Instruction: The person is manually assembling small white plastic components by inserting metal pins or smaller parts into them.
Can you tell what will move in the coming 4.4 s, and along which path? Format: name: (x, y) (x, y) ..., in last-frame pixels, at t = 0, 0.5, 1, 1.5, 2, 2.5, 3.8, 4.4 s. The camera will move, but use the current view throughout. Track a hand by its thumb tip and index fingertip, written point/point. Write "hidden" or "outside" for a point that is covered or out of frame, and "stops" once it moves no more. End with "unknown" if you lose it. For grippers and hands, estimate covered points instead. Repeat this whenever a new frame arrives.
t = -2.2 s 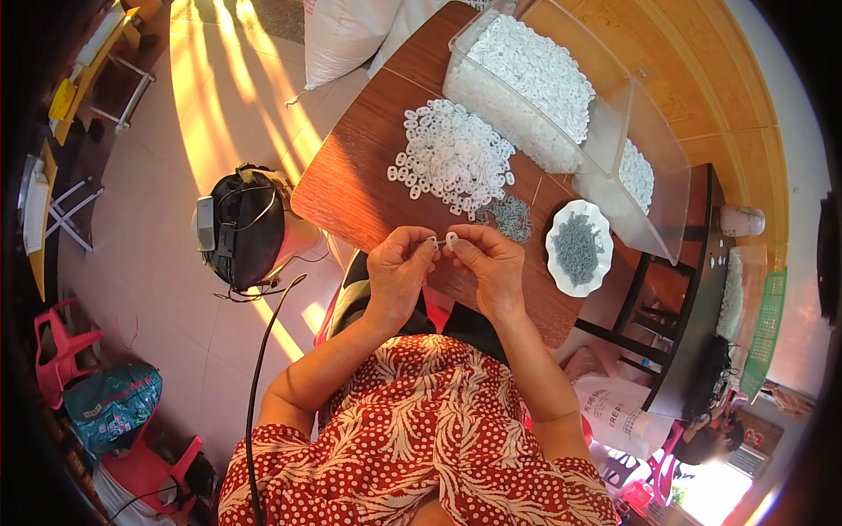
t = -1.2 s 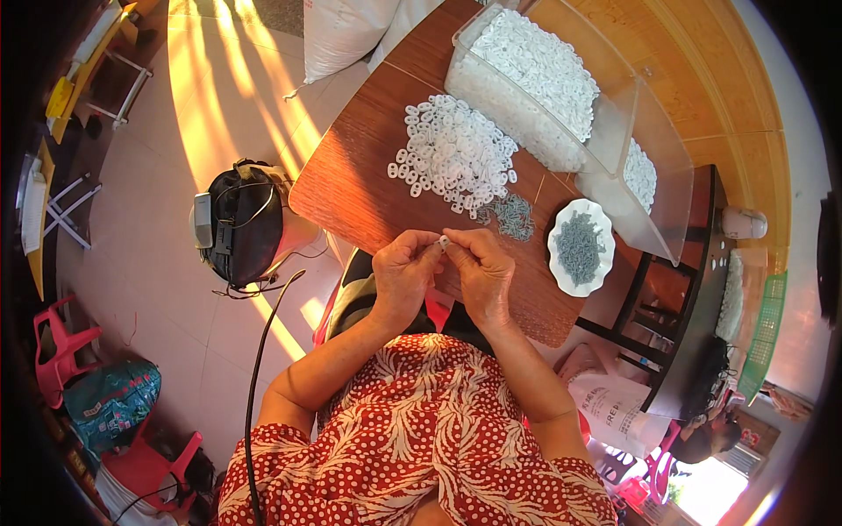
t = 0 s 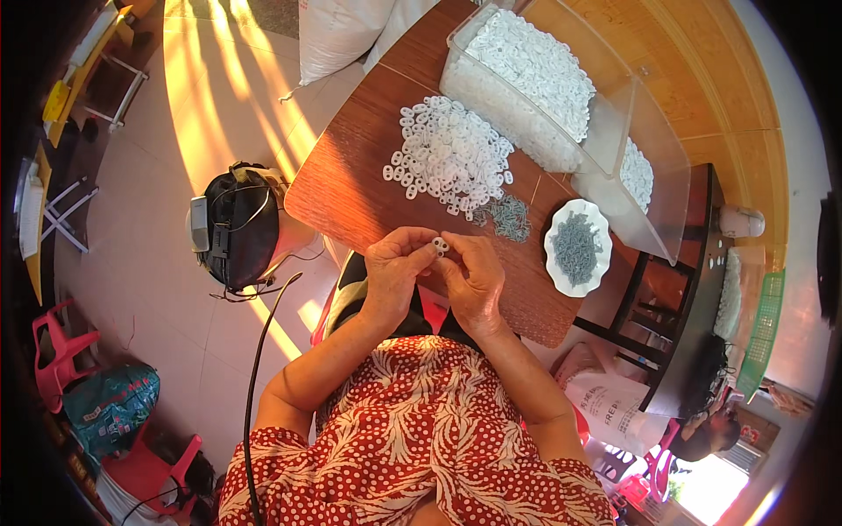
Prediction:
small white oval plastic piece: (439, 246) (440, 247) (439, 245) (439, 250) (438, 261) (477, 245) hidden hidden
small white oval plastic piece: (439, 245) (440, 246) (439, 244) (439, 249) (438, 260) (477, 245) hidden hidden
left hand: (432, 245)/(436, 235) (431, 245)/(435, 233) (428, 240)/(432, 232) (427, 247)/(435, 239) (425, 259)/(431, 252) (410, 238)/(414, 223) (434, 229)/(445, 217) (436, 226)/(445, 216)
right hand: (444, 259)/(447, 235) (442, 257)/(448, 235) (435, 256)/(447, 236) (430, 259)/(445, 243) (432, 267)/(444, 256) (492, 247)/(496, 245) (491, 242)/(491, 232) (493, 239)/(495, 228)

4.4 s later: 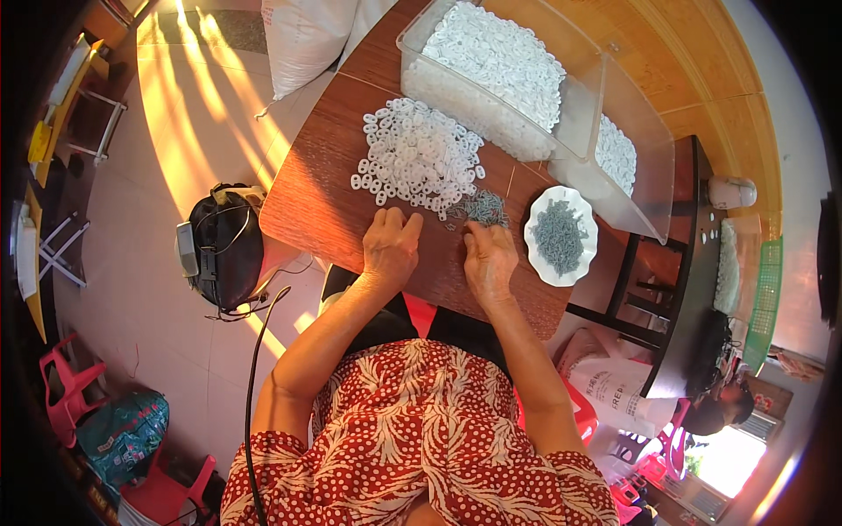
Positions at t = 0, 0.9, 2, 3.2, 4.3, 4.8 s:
small white oval plastic piece: hidden hidden (407, 239) (221, 300) (272, 196) (204, 155)
left hand: (412, 229)/(419, 218) (412, 227)/(416, 224) (406, 240)/(401, 234) (220, 293)/(221, 296) (263, 209)/(282, 180) (212, 160)/(210, 141)
right hand: (472, 236)/(472, 225) (458, 237)/(460, 225) (458, 220)/(461, 220) (457, 224)/(459, 222) (535, 351)/(529, 346) (522, 283)/(522, 275)

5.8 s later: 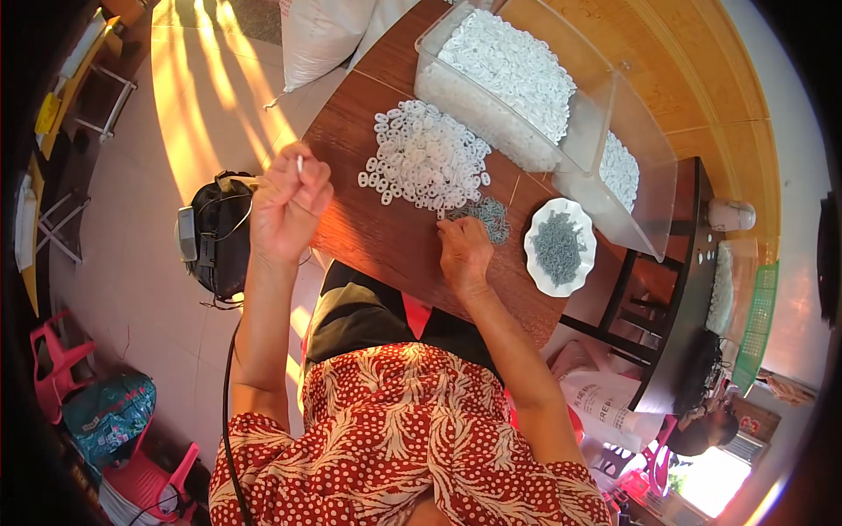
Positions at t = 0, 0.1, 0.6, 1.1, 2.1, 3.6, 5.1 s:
small white oval plastic piece: (300, 164) (315, 176) (386, 235) (403, 244) (398, 240) (421, 260) (417, 253)
left hand: (285, 160)/(302, 146) (302, 173)/(317, 160) (382, 227)/(387, 218) (404, 243)/(405, 229) (402, 242)/(402, 236) (423, 264)/(425, 260) (418, 255)/(421, 256)
right hand: (443, 234)/(440, 225) (445, 235)/(443, 226) (454, 239)/(453, 229) (441, 228)/(445, 225) (441, 228)/(439, 222) (433, 266)/(438, 257) (428, 256)/(429, 257)

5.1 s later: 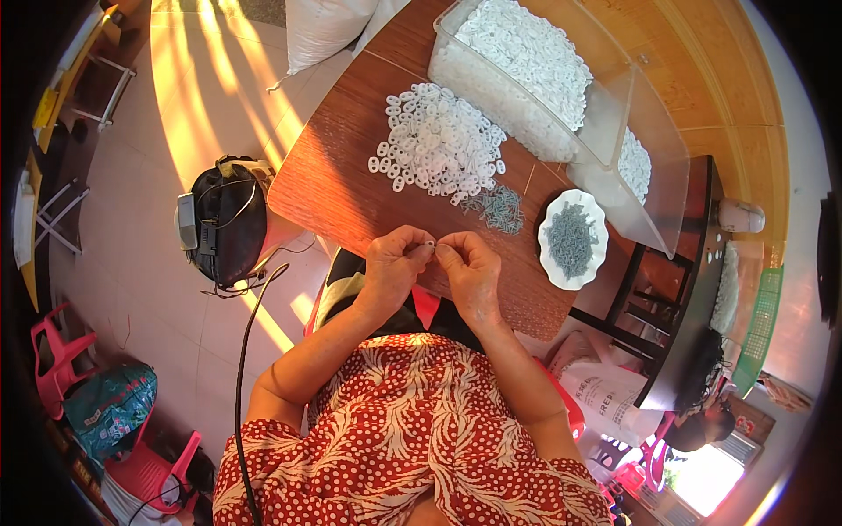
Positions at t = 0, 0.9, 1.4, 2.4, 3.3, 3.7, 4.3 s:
small white oval plastic piece: (429, 243) (404, 233) (406, 229) (378, 216) (407, 192) (392, 177) (429, 156)
small metal pin: (433, 245) (411, 234) (413, 230) hidden hidden hidden hidden
small white oval plastic piece: hidden hidden hidden (512, 327) hidden hidden (186, 493)
left hand: (430, 245)/(433, 246) (406, 232)/(408, 232) (406, 228)/(408, 229) (380, 212)/(386, 212) (398, 193)/(404, 197) (389, 177)/(395, 183) (425, 157)/(432, 162)
right hand: (440, 247)/(441, 247) (461, 195)/(455, 189) (453, 194)/(452, 185) (513, 316)/(508, 306) (530, 384)/(530, 381) (460, 376)/(452, 371) (190, 494)/(196, 492)

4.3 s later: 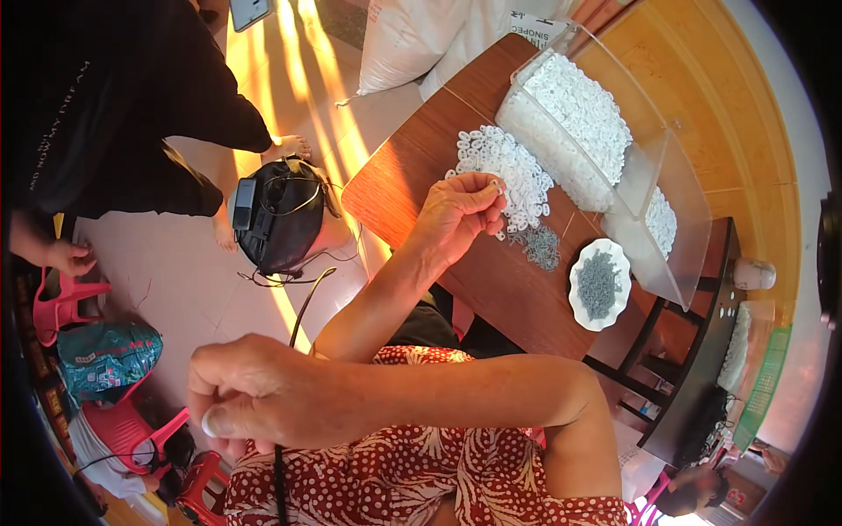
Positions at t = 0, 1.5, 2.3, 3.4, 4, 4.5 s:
small white oval plastic piece: (497, 185) (495, 231) (491, 235) stops
small white oval plastic piece: (209, 423) (515, 231) (502, 234) (500, 230) (495, 232) (490, 237)
left hand: (494, 186)/(499, 190) (495, 233)/(497, 231) (493, 236)/(494, 238) (489, 237)/(489, 236) (486, 236)/(488, 239) (486, 239)/(491, 232)
right hand: (214, 426)/(221, 426) (523, 235)/(521, 226) (512, 234)/(508, 227) (507, 231)/(507, 225) (501, 234)/(503, 226) (496, 244)/(495, 232)

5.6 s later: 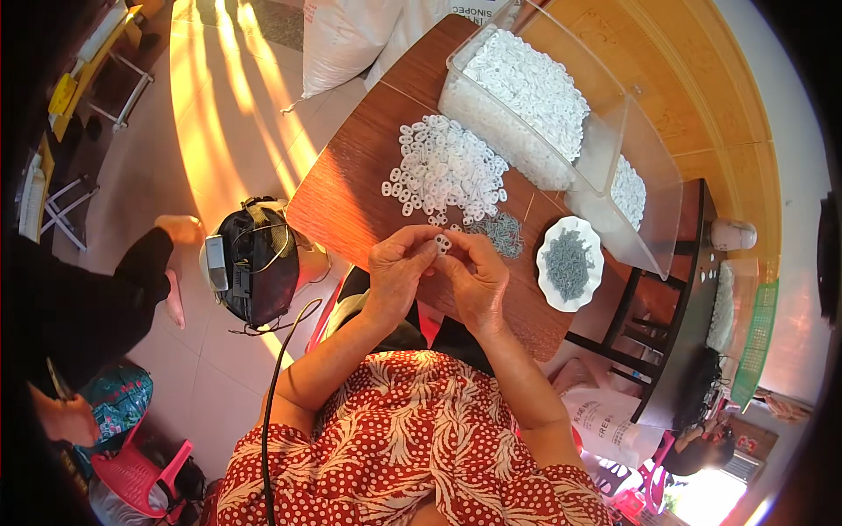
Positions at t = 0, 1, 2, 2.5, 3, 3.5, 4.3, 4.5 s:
small white oval plastic piece: (442, 243) (438, 251) (438, 254) (532, 244) hidden hidden hidden hidden
small white oval plastic piece: (442, 242) (438, 251) (438, 254) (532, 244) hidden hidden hidden hidden
small white oval plastic piece: (455, 227) (455, 227) (455, 227) (455, 227) (455, 227) (445, 237) (428, 253) (429, 254)
left hand: (434, 244)/(440, 229) (429, 250)/(436, 241) (428, 249)/(434, 247) (428, 242)/(435, 233) (411, 221)/(416, 211) (449, 236)/(451, 233) (426, 249)/(429, 246) (426, 251)/(427, 248)
right hand: (441, 258)/(446, 236) (443, 261)/(446, 244) (441, 257)/(446, 252) (541, 250)/(545, 240) (608, 235)/(611, 225) (495, 258)/(497, 251) (477, 249)/(479, 240) (469, 242)/(471, 235)

